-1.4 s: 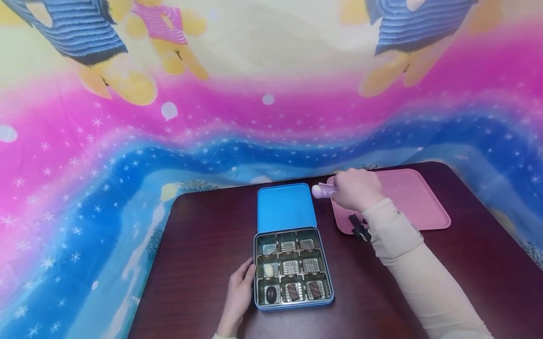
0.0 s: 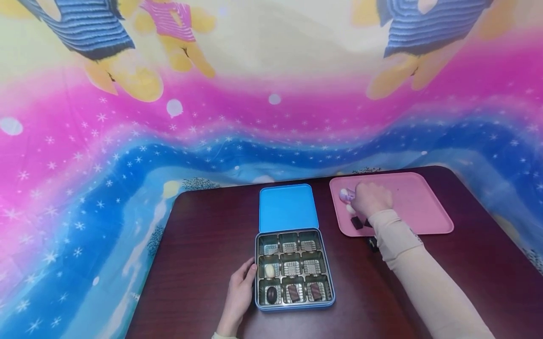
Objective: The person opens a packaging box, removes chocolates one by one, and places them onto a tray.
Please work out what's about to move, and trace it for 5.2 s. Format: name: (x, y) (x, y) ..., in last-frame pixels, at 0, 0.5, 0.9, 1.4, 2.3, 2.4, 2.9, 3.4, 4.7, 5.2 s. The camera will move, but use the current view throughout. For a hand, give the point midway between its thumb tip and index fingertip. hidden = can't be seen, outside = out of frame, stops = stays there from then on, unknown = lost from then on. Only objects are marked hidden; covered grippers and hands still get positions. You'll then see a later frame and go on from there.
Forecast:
pink plastic tongs: (350, 195) (351, 196) (353, 186) (344, 187) (296, 240) (294, 245) (284, 264) (276, 267) hidden hidden
right hand: (360, 202) (361, 203) (361, 195) (352, 193) (308, 245) (305, 251) (298, 268) (288, 271) (269, 272) (274, 270)

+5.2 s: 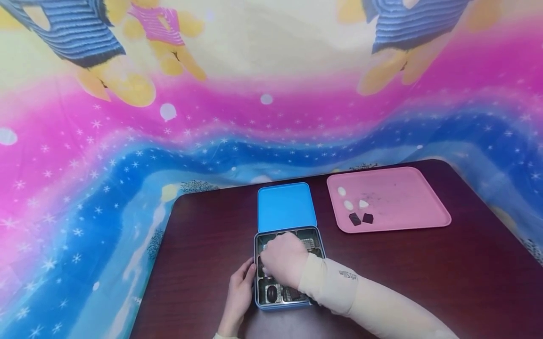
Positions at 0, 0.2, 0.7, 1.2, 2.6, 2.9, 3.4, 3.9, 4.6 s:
pink plastic tongs: hidden (268, 264) (278, 252) (303, 220) (357, 188) (361, 186) (362, 191) (362, 191) (363, 186)
white oval chocolate: hidden hidden (272, 251) (292, 220) (347, 186) (352, 185) (354, 191) stops
right hand: (272, 268) (279, 265) (290, 252) (317, 226) (368, 196) stops

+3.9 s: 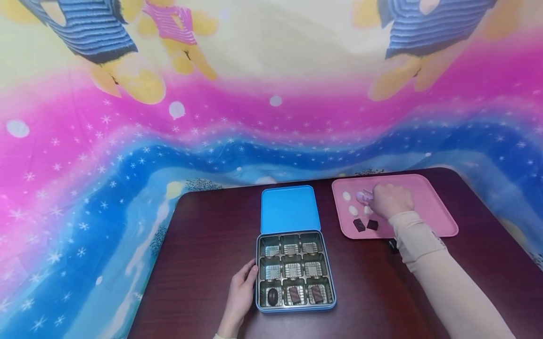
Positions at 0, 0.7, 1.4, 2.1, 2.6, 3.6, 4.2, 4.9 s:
pink plastic tongs: (368, 197) (370, 191) (344, 198) (305, 235) (285, 261) (274, 289) hidden hidden
right hand: (376, 202) (378, 200) (358, 206) (316, 236) (297, 256) (284, 281) (272, 292) (269, 296)

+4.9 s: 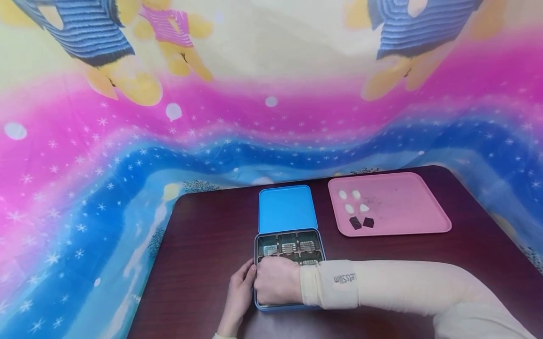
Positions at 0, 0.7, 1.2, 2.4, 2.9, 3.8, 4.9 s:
pink plastic tongs: hidden (271, 285) (284, 267) (361, 193) (379, 194) (392, 217) (338, 225)
dark oval chocolate: hidden (269, 290) (274, 273) (342, 189) (365, 190) (382, 217) hidden
right hand: (267, 294) (283, 279) (300, 259) (371, 201) (388, 202) (401, 219) (350, 230)

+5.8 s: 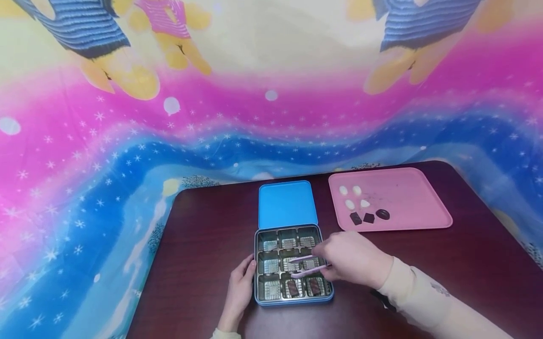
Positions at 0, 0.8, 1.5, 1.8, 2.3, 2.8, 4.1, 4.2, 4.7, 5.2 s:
pink plastic tongs: (310, 266) (299, 283) (295, 293) hidden hidden hidden (296, 289) (297, 286) (296, 288) (290, 288)
right hand: (328, 266) (322, 280) (302, 292) (305, 289) (300, 290) (298, 292) (304, 287) (305, 285) (304, 274) (298, 276)

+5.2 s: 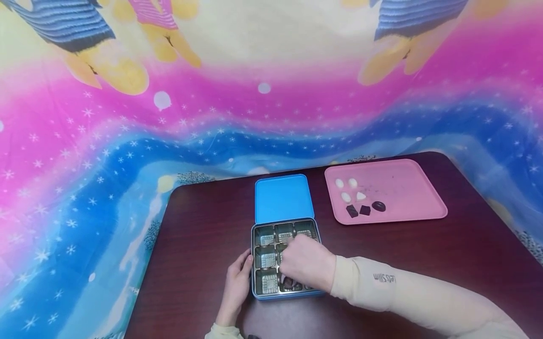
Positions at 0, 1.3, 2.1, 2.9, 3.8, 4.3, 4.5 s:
pink plastic tongs: (287, 282) (312, 233) (373, 174) (383, 192) (385, 191) (359, 194) (342, 205)
brown rectangular chocolate: (288, 282) (292, 238) (354, 173) (370, 192) (371, 193) hidden hidden
right hand: (294, 271) (332, 231) (390, 185) (396, 196) (397, 196) (372, 203) (359, 210)

